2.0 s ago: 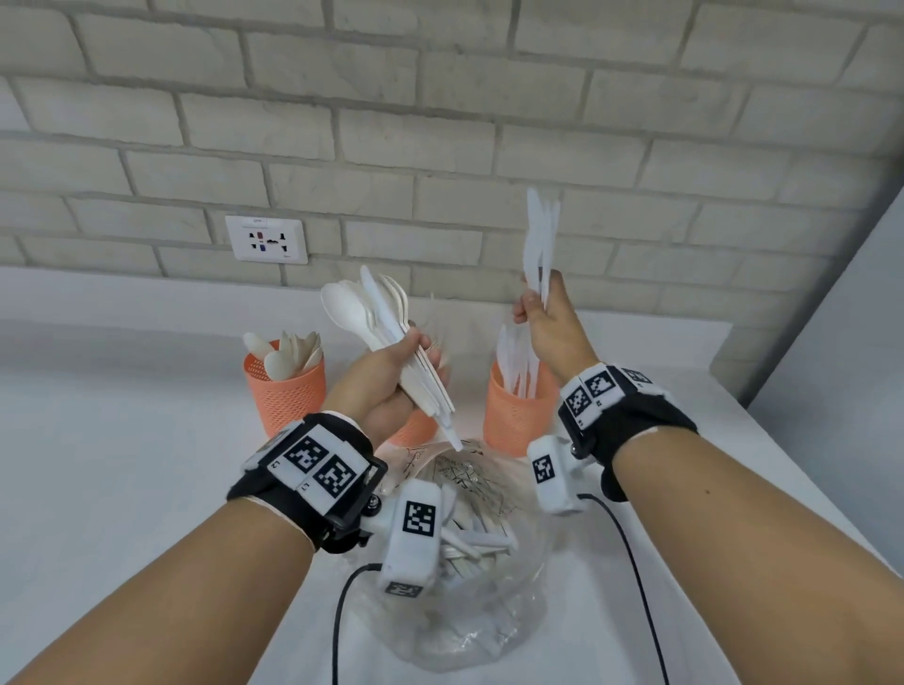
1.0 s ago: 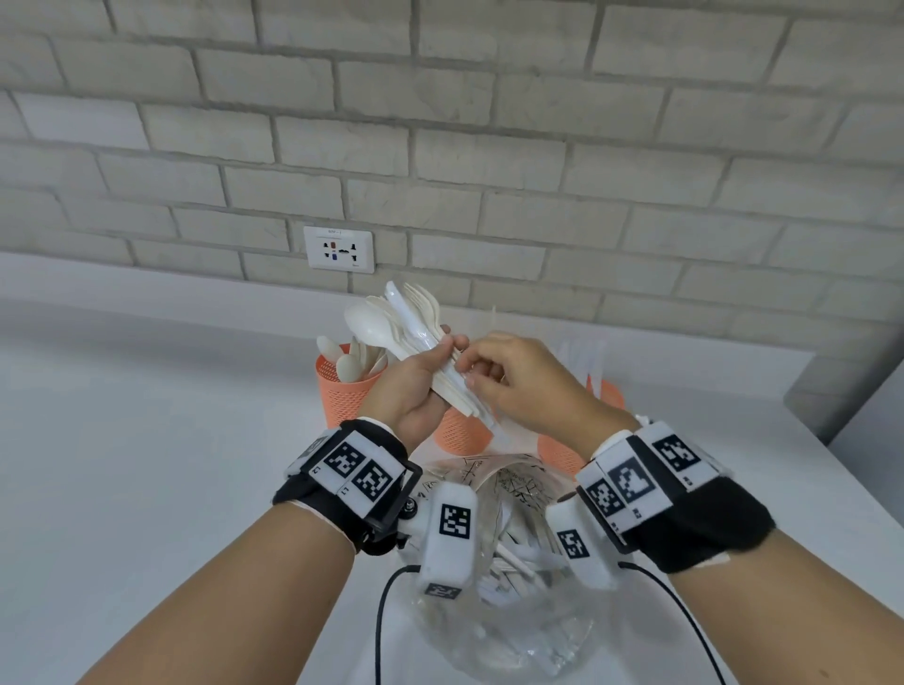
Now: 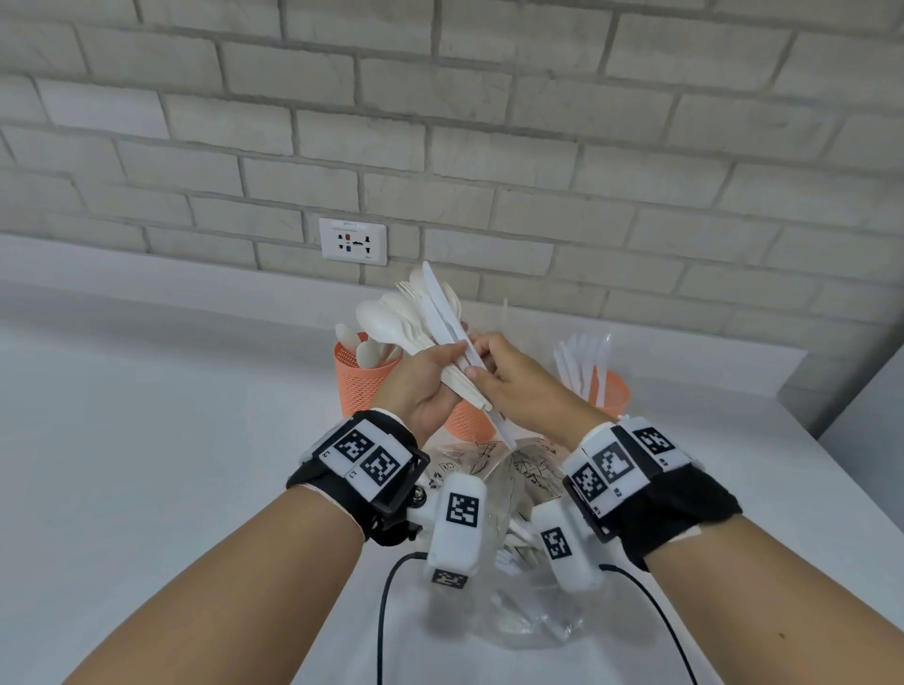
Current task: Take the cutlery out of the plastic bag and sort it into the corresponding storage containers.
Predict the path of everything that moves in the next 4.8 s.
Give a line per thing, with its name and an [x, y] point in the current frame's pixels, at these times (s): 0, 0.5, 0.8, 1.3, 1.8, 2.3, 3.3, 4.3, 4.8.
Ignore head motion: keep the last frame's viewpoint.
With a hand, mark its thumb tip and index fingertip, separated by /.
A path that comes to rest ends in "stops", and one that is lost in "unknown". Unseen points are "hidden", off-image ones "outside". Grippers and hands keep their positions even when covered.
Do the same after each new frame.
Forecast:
bunch of mixed white cutlery: [435, 343] [437, 357] [442, 361] [463, 349] [467, 350] [401, 340] [400, 340] [401, 343] [409, 351]
pair of white plastic knives: [459, 343] [483, 377] [539, 322] [583, 365] hidden hidden hidden hidden hidden
bunch of white plastic forks: hidden hidden hidden hidden [485, 346] [512, 300] [472, 354] hidden hidden
white plastic fork: hidden hidden hidden hidden hidden hidden hidden [403, 334] [410, 353]
left hand: [468, 346]/[478, 333] [469, 354]/[481, 346] [471, 354]/[481, 350] [489, 353]/[507, 341] [495, 351]/[517, 343] [438, 338]/[451, 345] [423, 335]/[433, 329] [410, 314]/[437, 325] [411, 320]/[453, 330]
right hand: [462, 360]/[461, 354] [469, 365]/[466, 371] [533, 324]/[523, 315] [586, 359]/[581, 348] [467, 330]/[467, 340] [508, 288]/[505, 275] [506, 295]/[505, 277] [458, 281]/[442, 282] [401, 342]/[413, 339]

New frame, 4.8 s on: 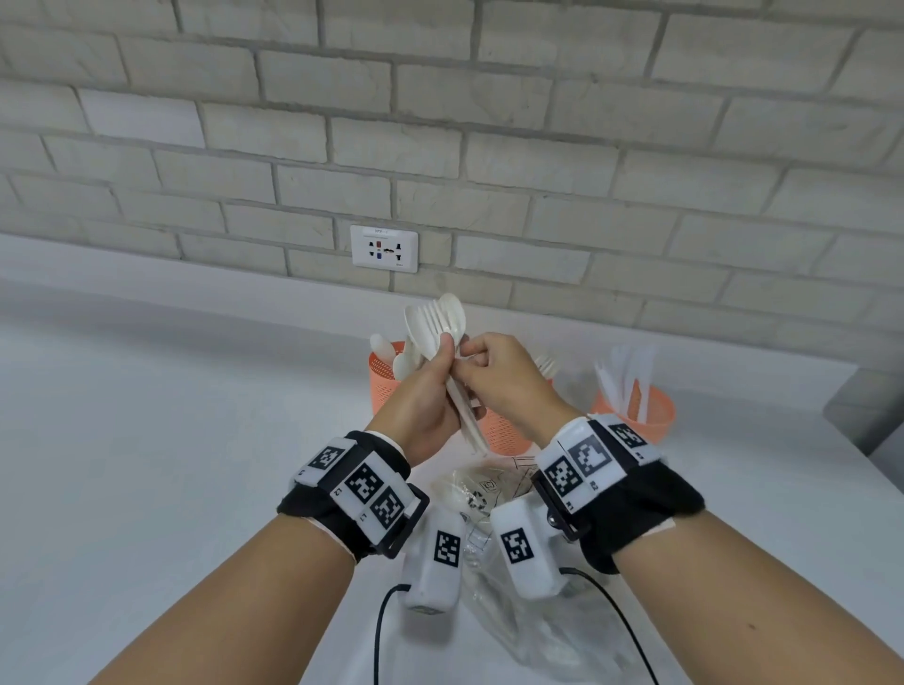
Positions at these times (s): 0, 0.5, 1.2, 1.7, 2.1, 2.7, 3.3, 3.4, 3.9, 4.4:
clear plastic bag: [534, 579] [534, 579] [534, 579] [534, 579] [534, 579] [534, 579] [534, 579] [534, 579] [560, 568] [522, 538]
bunch of mixed white cutlery: [449, 364] [445, 371] [452, 375] [451, 363] [461, 337] [438, 325] [396, 348] [407, 357] hidden hidden
white plastic fork: [452, 367] [454, 375] [541, 344] hidden hidden hidden hidden hidden hidden hidden
left hand: [455, 334]/[498, 345] [451, 331]/[485, 342] [458, 342]/[481, 368] [481, 355]/[483, 369] [468, 381]/[429, 304] [427, 382]/[359, 319] [426, 385]/[368, 326] [424, 389]/[366, 323] [536, 497]/[565, 522] [526, 560]/[542, 462]
right hand: [444, 356]/[454, 353] [447, 378]/[440, 386] [545, 361]/[543, 347] [450, 300]/[457, 306] [448, 309]/[447, 283] [459, 286]/[461, 268] [391, 324]/[389, 314] [401, 317]/[399, 306] [584, 454]/[563, 471] [589, 579]/[586, 559]

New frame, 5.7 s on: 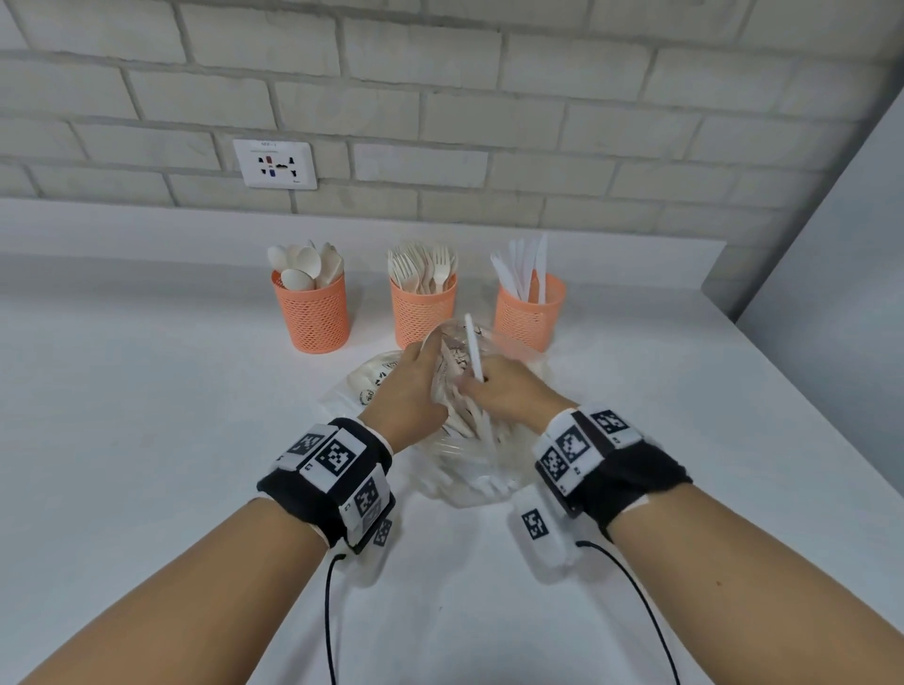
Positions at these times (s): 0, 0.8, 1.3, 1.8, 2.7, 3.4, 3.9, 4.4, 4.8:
clear plastic bag: [452, 419] [454, 429] [443, 423] [440, 423] [440, 423] [448, 419] [470, 426] [482, 421] [482, 421]
bunch of mixed white cutlery: [472, 395] [482, 420] [479, 427] [482, 424] [507, 426] [535, 422] [557, 393] [520, 298] [471, 304]
left hand: [440, 406]/[440, 319] [464, 442]/[463, 354] [486, 475]/[453, 350] [486, 478]/[449, 353] [476, 467]/[446, 354] [500, 431]/[457, 366] [470, 427]/[448, 356] [563, 307]/[563, 327] [518, 314]/[526, 320]
right hand: [459, 376]/[459, 392] [486, 399]/[493, 408] [460, 435]/[474, 414] [469, 427]/[472, 430] [495, 448]/[499, 451] [545, 462]/[550, 450] [569, 437]/[578, 430] [503, 341]/[483, 323] [463, 357]/[451, 346]

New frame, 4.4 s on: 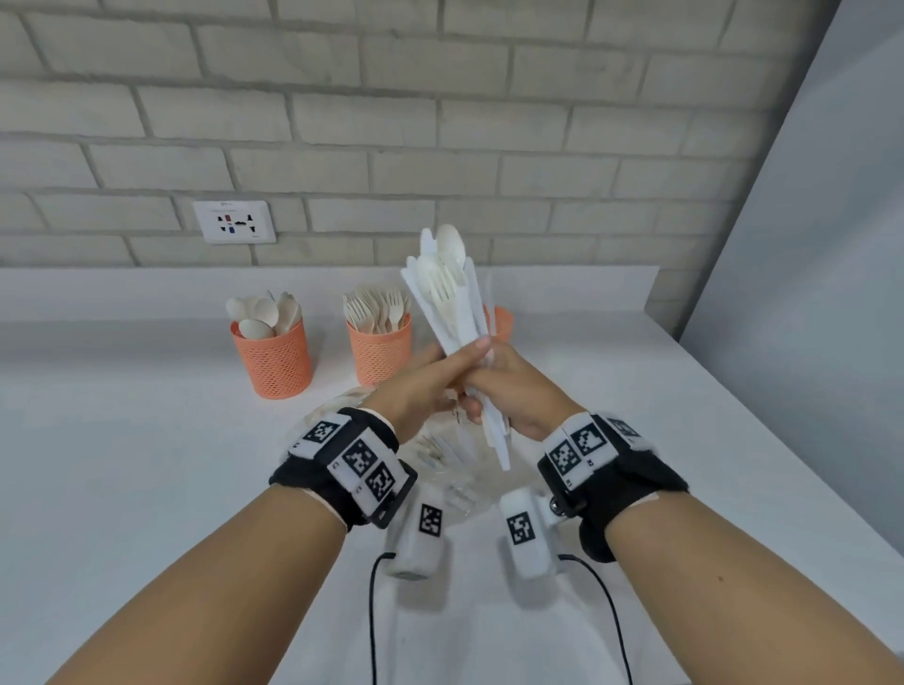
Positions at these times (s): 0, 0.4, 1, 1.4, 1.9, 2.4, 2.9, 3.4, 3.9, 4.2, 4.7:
bunch of mixed white cutlery: [458, 332] [416, 341] [419, 341] [397, 333] [364, 325] [372, 307] [390, 286] [423, 319] [417, 324] [410, 333] [398, 311]
bunch of white plastic knives: hidden hidden hidden [443, 326] [447, 316] [398, 287] [410, 282] [452, 309] [444, 315] [459, 322] [506, 237]
left hand: [493, 337]/[500, 355] [459, 346]/[468, 351] [457, 344]/[462, 336] [440, 329]/[441, 334] [404, 322]/[408, 332] [419, 337]/[415, 317] [405, 295]/[411, 308] [454, 354]/[452, 312] [429, 305]/[437, 306] [428, 322]/[429, 316] [411, 304]/[419, 309]
right hand: [447, 372]/[427, 357] [411, 390]/[401, 381] [433, 322]/[436, 335] [409, 325]/[413, 330] [445, 272]/[437, 274] [373, 314]/[377, 310] [383, 297]/[392, 280] [427, 292]/[422, 296] [437, 290]/[428, 302] [455, 291]/[442, 302] [504, 225]/[499, 212]

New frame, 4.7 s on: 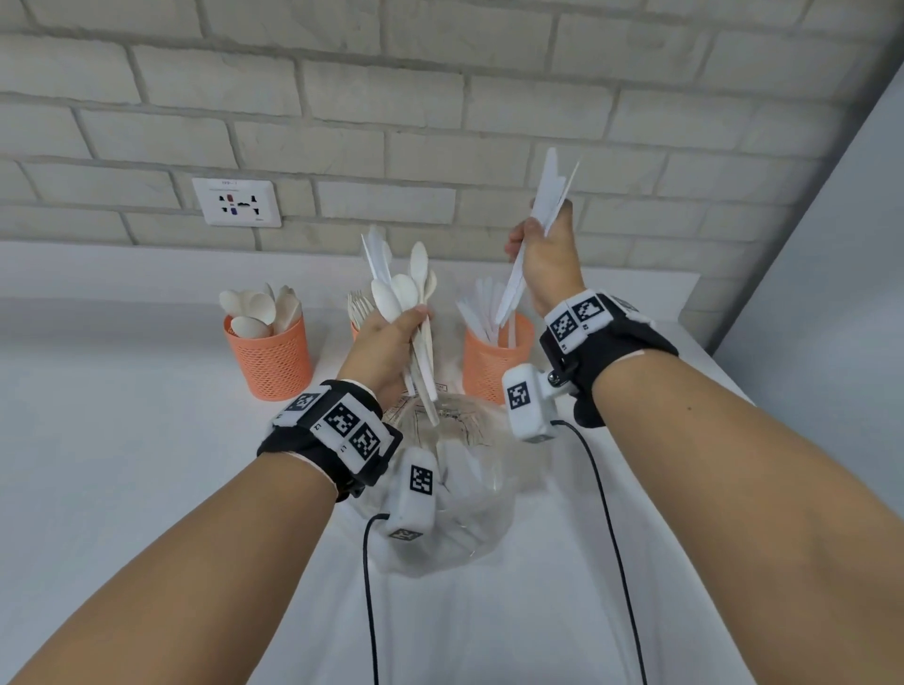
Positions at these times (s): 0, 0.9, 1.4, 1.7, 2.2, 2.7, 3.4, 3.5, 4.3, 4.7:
bunch of mixed white cutlery: [407, 318] [363, 277] [329, 282] [377, 333] [390, 334] [393, 292] [403, 334] [409, 325] [382, 336] [385, 336]
bunch of white plastic knives: [535, 240] [482, 312] hidden hidden hidden hidden hidden hidden hidden hidden
white plastic spoon: hidden [428, 397] [453, 402] [429, 319] [421, 361] hidden hidden hidden hidden hidden
pair of white plastic knives: hidden hidden hidden hidden hidden hidden [431, 289] [454, 274] [501, 308] [483, 314]
left hand: [422, 310]/[431, 317] [401, 268]/[390, 285] [369, 280]/[358, 292] [410, 318]/[414, 337] [426, 321]/[442, 321] [408, 332]/[410, 307] [398, 369]/[398, 331] [396, 368]/[398, 334] [413, 326]/[436, 328] [415, 323]/[436, 320]
right hand: [534, 225]/[529, 209] [419, 373]/[415, 379] [445, 384]/[440, 398] [438, 328]/[407, 333] [420, 359]/[409, 355] [400, 278]/[413, 266] [426, 272]/[421, 279] [464, 244]/[453, 246] [506, 291]/[497, 293] [493, 275]/[506, 247]

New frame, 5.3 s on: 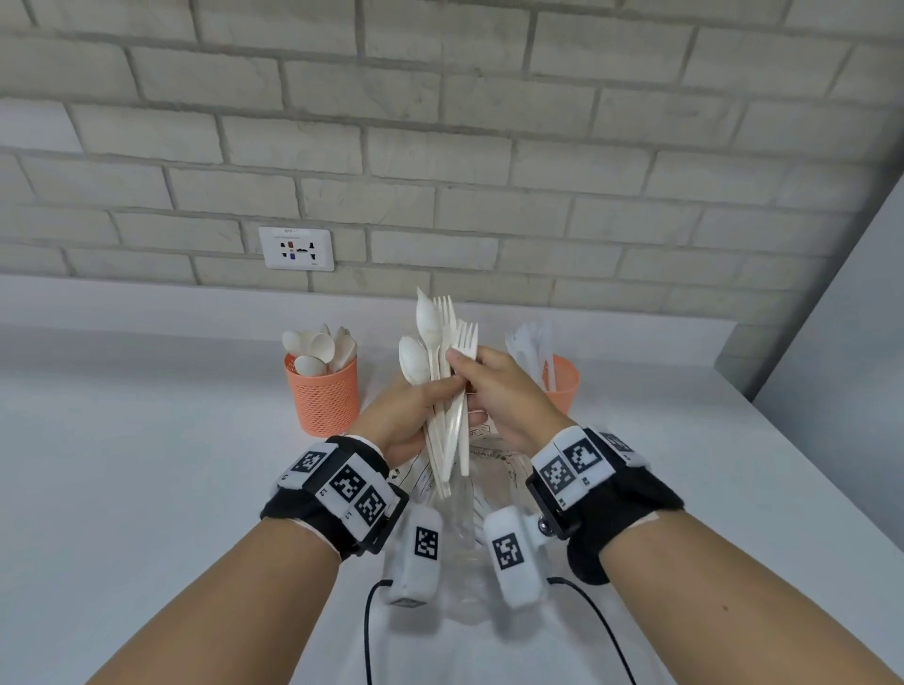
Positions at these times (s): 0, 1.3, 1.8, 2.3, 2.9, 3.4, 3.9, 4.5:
bunch of mixed white cutlery: [439, 384] [391, 380] [368, 367] [373, 360] [359, 368] [378, 389] [372, 399] [361, 400]
few white plastic forks: [462, 388] [437, 362] [454, 329] [462, 311] hidden hidden hidden hidden
left hand: [466, 378]/[481, 368] [418, 352]/[429, 379] [393, 341]/[394, 356] [402, 352]/[404, 344] [370, 334]/[391, 349] [409, 374]/[422, 389] [410, 390]/[419, 410] [374, 403]/[334, 327]
right hand: [445, 351]/[433, 357] [421, 337]/[414, 346] [466, 297]/[454, 293] [455, 306]/[459, 290] [391, 320]/[386, 330] [372, 318]/[370, 303] [374, 317]/[376, 320] [339, 350]/[334, 326]

